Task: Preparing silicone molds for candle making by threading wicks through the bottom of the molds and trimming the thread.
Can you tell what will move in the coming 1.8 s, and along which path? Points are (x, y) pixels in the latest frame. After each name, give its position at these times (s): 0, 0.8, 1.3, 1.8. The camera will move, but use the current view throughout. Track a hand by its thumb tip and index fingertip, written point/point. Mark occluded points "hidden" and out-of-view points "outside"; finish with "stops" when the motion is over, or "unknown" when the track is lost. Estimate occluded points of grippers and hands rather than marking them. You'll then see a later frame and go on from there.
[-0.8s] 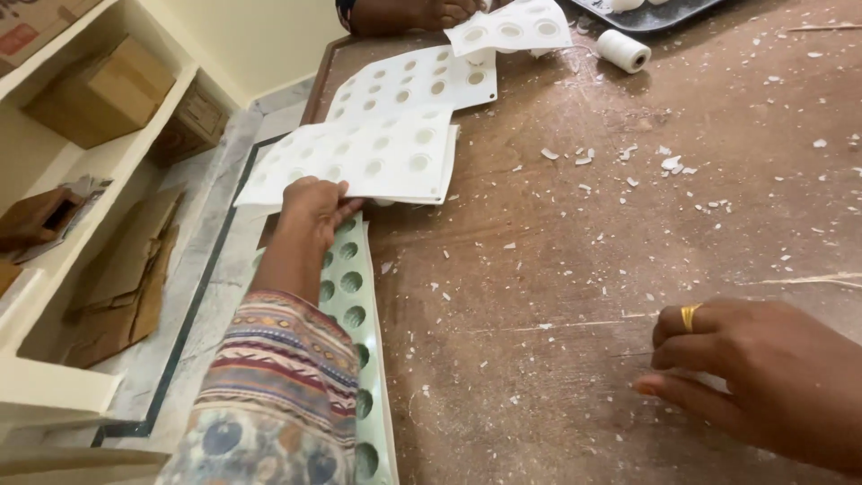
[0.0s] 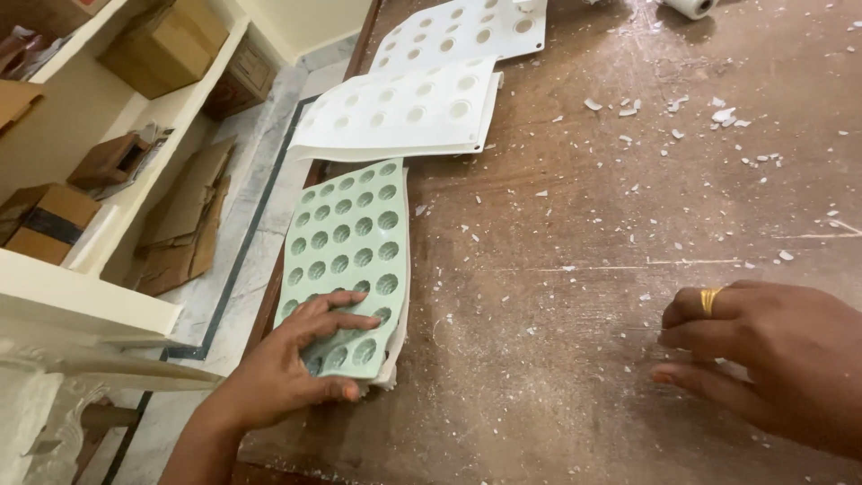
green silicone mold: (345, 259) (382, 258) (227, 278) hidden
beige silicone mold: hidden (440, 367) (403, 325) (395, 314)
left hand: (362, 389)/(378, 323) (435, 315)/(456, 311) (110, 239)/(176, 249) (116, 74)/(167, 106)
right hand: (666, 377)/(667, 355) (494, 359)/(473, 321) (507, 388)/(493, 378) (519, 369)/(505, 355)

